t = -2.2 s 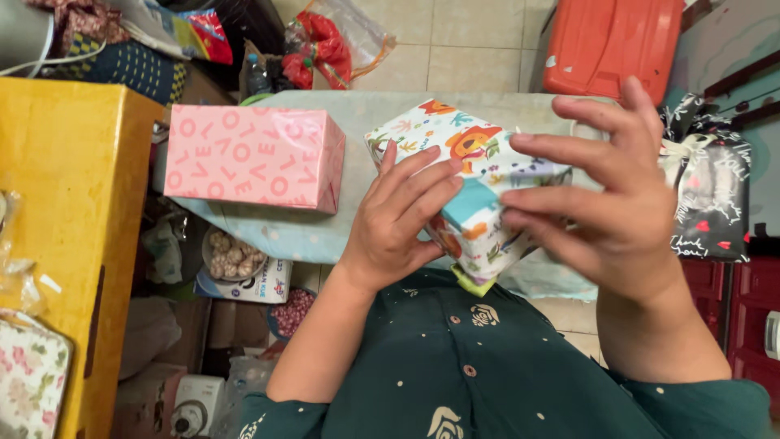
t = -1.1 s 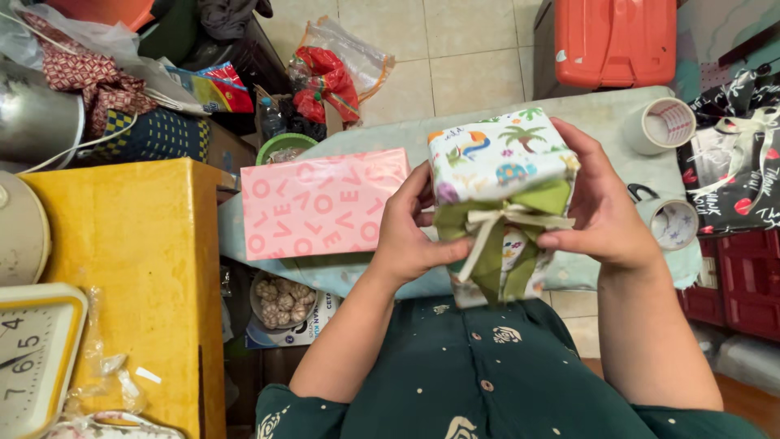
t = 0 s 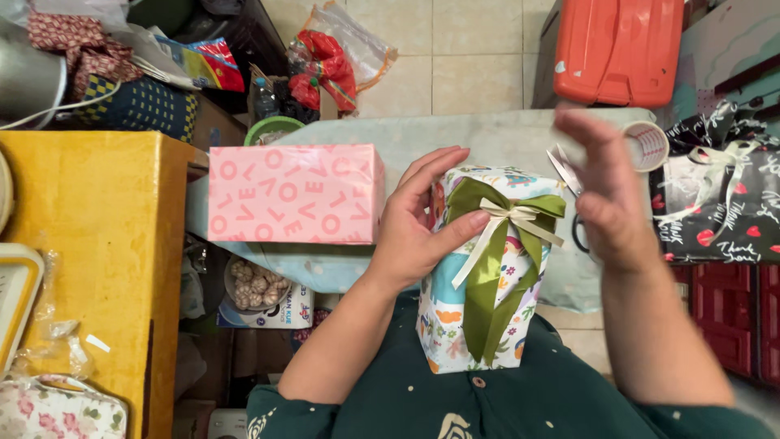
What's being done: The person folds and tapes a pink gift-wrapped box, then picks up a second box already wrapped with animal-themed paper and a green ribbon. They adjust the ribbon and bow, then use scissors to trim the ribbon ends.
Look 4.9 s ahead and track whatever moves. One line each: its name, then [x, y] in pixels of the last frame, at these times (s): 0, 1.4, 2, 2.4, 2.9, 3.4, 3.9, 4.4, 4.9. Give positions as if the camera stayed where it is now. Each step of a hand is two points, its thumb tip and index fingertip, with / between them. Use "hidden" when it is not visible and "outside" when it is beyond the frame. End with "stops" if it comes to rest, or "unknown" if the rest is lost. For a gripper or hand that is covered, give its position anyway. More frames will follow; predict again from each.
animal-print gift box with green bow: [485, 266] [488, 272] [493, 283] [498, 289] [497, 293] [497, 293] [496, 289] [503, 288] [502, 284]
left hand: [481, 218]/[465, 151] [473, 215]/[456, 180] [490, 231]/[468, 184] [487, 222]/[480, 186] [515, 211]/[488, 199] [511, 209]/[486, 204] [506, 206]/[482, 199] [513, 209]/[489, 197] [511, 204]/[506, 192]
right hand: [556, 213]/[550, 127] [558, 237]/[545, 202] [523, 189]/[527, 187] [516, 195]/[525, 172] [524, 181]/[532, 159] [532, 222]/[540, 202] [546, 233]/[561, 217] [530, 237]/[543, 220] [521, 219]/[523, 211]

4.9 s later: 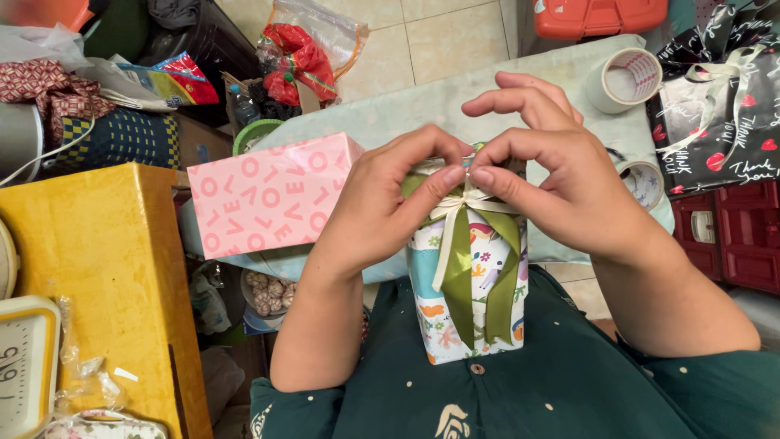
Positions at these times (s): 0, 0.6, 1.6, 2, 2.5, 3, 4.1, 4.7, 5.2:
animal-print gift box with green bow: [468, 256] [468, 248] [469, 249] [465, 248] [464, 249] [463, 244] [457, 222] [456, 191] [451, 148]
left hand: [462, 172]/[457, 161] [467, 182]/[456, 174] [467, 195]/[453, 171] [465, 193]/[450, 167] [463, 193]/[450, 170] [469, 188]/[455, 164] [439, 174]/[404, 109] [424, 179]/[404, 136] [420, 170]/[379, 133]
right hand: [477, 186]/[479, 177] [497, 197]/[499, 179] [515, 188]/[535, 124] [506, 237]/[525, 213] [645, 179]/[656, 160] [467, 382]/[419, 322] [499, 268]/[475, 197] [512, 206]/[494, 163] [585, 160]/[587, 141]

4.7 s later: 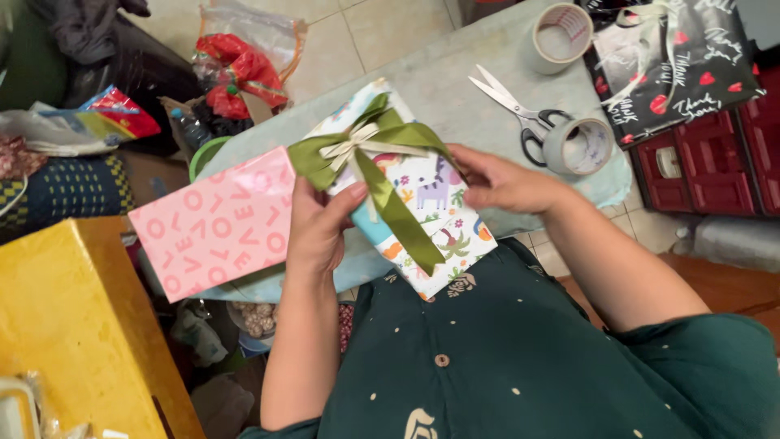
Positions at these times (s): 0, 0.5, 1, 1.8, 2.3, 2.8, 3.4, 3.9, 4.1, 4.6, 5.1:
animal-print gift box with green bow: [402, 189] [382, 150] [378, 148] [411, 122] [403, 142] [400, 147] [397, 169] [396, 179] [384, 207] [417, 226] [405, 237]
black-handled scissors: [522, 112] [522, 112] [465, 109] [463, 110] [456, 115] [462, 115] [445, 127] [442, 138] [431, 174] [474, 199] [470, 205]
left hand: [362, 186]/[337, 144] [354, 179]/[308, 147] [359, 183]/[309, 147] [326, 198]/[278, 163] [341, 147]/[316, 127] [333, 134]/[317, 131] [338, 165]/[329, 124] [335, 171]/[329, 158] [339, 180]/[333, 166] [385, 199]/[380, 186] [382, 182]/[386, 168]
right hand: [460, 192]/[438, 151] [535, 125]/[534, 105] [493, 135]/[498, 107] [493, 166]/[468, 122] [480, 179]/[465, 127] [483, 180]/[464, 132] [487, 180]/[451, 146] [485, 196]/[448, 162] [474, 230]/[437, 197] [523, 239]/[475, 222] [513, 262]/[464, 233]

